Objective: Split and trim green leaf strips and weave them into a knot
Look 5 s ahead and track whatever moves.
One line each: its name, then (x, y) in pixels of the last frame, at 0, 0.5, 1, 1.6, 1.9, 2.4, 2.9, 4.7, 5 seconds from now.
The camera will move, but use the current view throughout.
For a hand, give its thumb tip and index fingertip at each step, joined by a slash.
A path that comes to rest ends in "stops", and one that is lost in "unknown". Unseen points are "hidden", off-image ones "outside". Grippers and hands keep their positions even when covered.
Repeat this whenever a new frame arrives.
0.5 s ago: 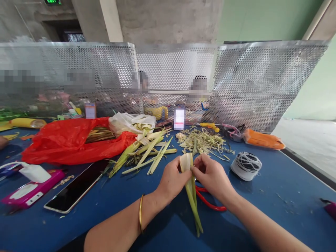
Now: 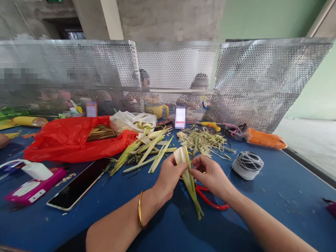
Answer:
broad pale green leaf: (188, 178) (192, 176) (190, 183) (190, 190) (189, 189) (185, 179) (178, 161) (172, 163) (172, 165)
thin green leaf strip: hidden hidden hidden hidden hidden (196, 164) (216, 164) hidden (251, 166)
left hand: (188, 165)/(188, 159) (190, 162)/(188, 158) (191, 161)/(188, 162) (197, 164)/(195, 164) (194, 164)/(194, 166) (185, 155)/(183, 158) (174, 148)/(172, 151) (170, 144)/(172, 152) (172, 144)/(173, 152)
right hand: (190, 171)/(192, 168) (193, 164)/(196, 172) (189, 163)/(194, 170) (193, 160)/(196, 167) (196, 161)/(199, 168) (208, 156)/(204, 160) (240, 158)/(239, 162) unknown

